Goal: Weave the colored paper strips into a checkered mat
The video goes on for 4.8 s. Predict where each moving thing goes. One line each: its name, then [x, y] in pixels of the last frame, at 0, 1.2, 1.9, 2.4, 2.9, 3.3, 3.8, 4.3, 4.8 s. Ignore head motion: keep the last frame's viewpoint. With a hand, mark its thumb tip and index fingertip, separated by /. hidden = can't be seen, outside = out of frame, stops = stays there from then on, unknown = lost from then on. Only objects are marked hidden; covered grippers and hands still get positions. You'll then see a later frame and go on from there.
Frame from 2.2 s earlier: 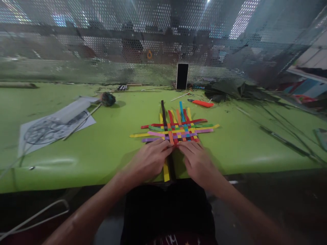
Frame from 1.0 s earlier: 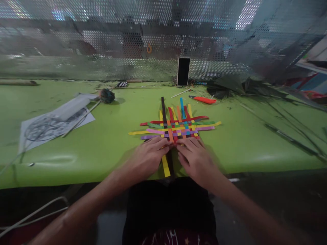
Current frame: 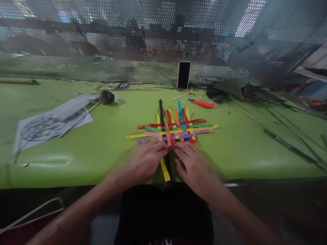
woven mat of colored paper strips: [174, 133] [165, 130] stops
left hand: [162, 152]/[169, 152] [167, 159]/[171, 159] [166, 157]/[171, 156] [166, 159]/[170, 158] [166, 159]/[169, 160] [166, 158]/[169, 160] [167, 158]/[170, 156] [167, 158]/[173, 152] [167, 156]/[173, 151]
right hand: [178, 157]/[172, 150] [165, 139]/[167, 138] [170, 142]/[168, 140] [168, 141]/[170, 143] [173, 137]/[168, 133] [174, 142]/[170, 144] [173, 139]/[168, 137] [174, 142]/[172, 148] [174, 142]/[171, 149]

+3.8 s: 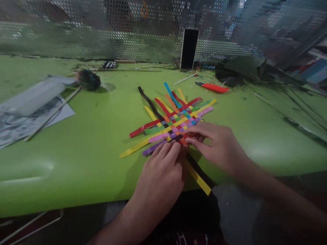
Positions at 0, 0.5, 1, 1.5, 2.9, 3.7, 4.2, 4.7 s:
left hand: [181, 160]/[183, 157] [181, 160]/[186, 152] [181, 159]/[187, 151] [181, 160]/[186, 152] [179, 162]/[186, 149] [180, 160]/[184, 151] [179, 161]/[186, 147] [181, 160]/[186, 149]
right hand: [187, 137]/[181, 134] [189, 141]/[186, 147] [189, 141]/[185, 148] [188, 140]/[184, 149] [178, 138]/[178, 136] [184, 139]/[186, 147] [182, 139]/[183, 139] [196, 143]/[181, 142]

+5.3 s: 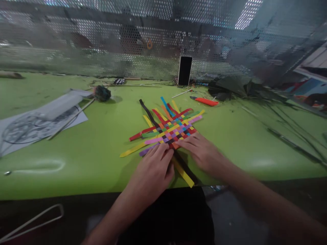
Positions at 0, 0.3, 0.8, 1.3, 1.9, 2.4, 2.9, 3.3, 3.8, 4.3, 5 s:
woven mat of colored paper strips: [168, 131] [168, 131] [169, 133] [168, 143] [169, 143] [172, 145] stops
left hand: [171, 161]/[176, 153] [171, 161]/[177, 153] [145, 160]/[156, 154] [156, 146]/[159, 141] [157, 142]/[158, 141] [180, 145]/[177, 133] [181, 143]/[180, 134] [182, 142]/[182, 135] [178, 143]/[184, 132] [176, 143]/[180, 134] [176, 147]/[179, 146]
right hand: [189, 149]/[174, 144] [190, 151]/[175, 149] [198, 143]/[185, 134] [202, 166]/[187, 160] [209, 156]/[199, 150] [184, 136]/[184, 130] [193, 130]/[189, 125] [193, 134]/[186, 131] [192, 133]/[185, 132] [189, 135]/[181, 135] [187, 137]/[178, 134]

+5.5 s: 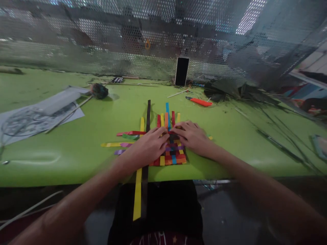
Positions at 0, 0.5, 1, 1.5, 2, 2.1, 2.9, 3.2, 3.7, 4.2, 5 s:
left hand: [169, 142]/[171, 140] [166, 141]/[167, 135] [145, 143]/[142, 131] [146, 143]/[145, 131] [147, 143]/[149, 133] [147, 143]/[148, 134] [174, 150]/[179, 146] [175, 149]/[180, 146] [176, 150]/[185, 146] [174, 149]/[182, 147] [175, 164]/[181, 153]
right hand: [178, 135]/[171, 131] [180, 134]/[174, 130] [180, 134]/[175, 131] [179, 135]/[174, 130] [178, 137]/[171, 132] [178, 136]/[172, 132] [181, 133]/[174, 132] [182, 134]/[172, 129] [182, 133]/[174, 130] [182, 135]/[178, 132] [184, 162]/[183, 154]

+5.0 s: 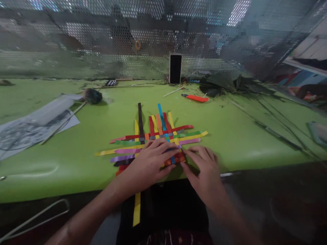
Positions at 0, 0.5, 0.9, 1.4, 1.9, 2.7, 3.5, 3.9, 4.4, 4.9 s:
left hand: [175, 163]/[180, 151] [173, 164]/[180, 152] [172, 163]/[181, 150] [172, 163]/[180, 151] [169, 164]/[174, 156] [169, 164]/[174, 157] [172, 156]/[175, 150] [168, 152]/[171, 135] [169, 150]/[172, 138] [170, 150]/[172, 138]
right hand: [184, 160]/[182, 152] [184, 160]/[180, 153] [185, 161]/[179, 154] [186, 162]/[180, 153] [181, 134]/[174, 133] [179, 142]/[170, 141] [181, 142]/[170, 137] [180, 142]/[170, 139] [179, 141]/[169, 135] [178, 141]/[168, 134]

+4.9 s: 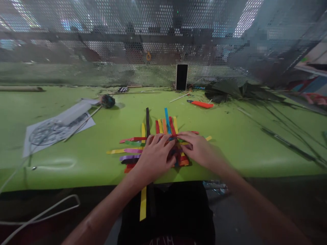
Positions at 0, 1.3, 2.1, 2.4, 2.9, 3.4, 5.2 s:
right hand: [182, 145]/[173, 138] [188, 136]/[183, 137] [186, 134]/[180, 136] [186, 134]/[181, 136] [184, 140]/[175, 141] [185, 142]/[175, 139] [187, 169]/[181, 162]

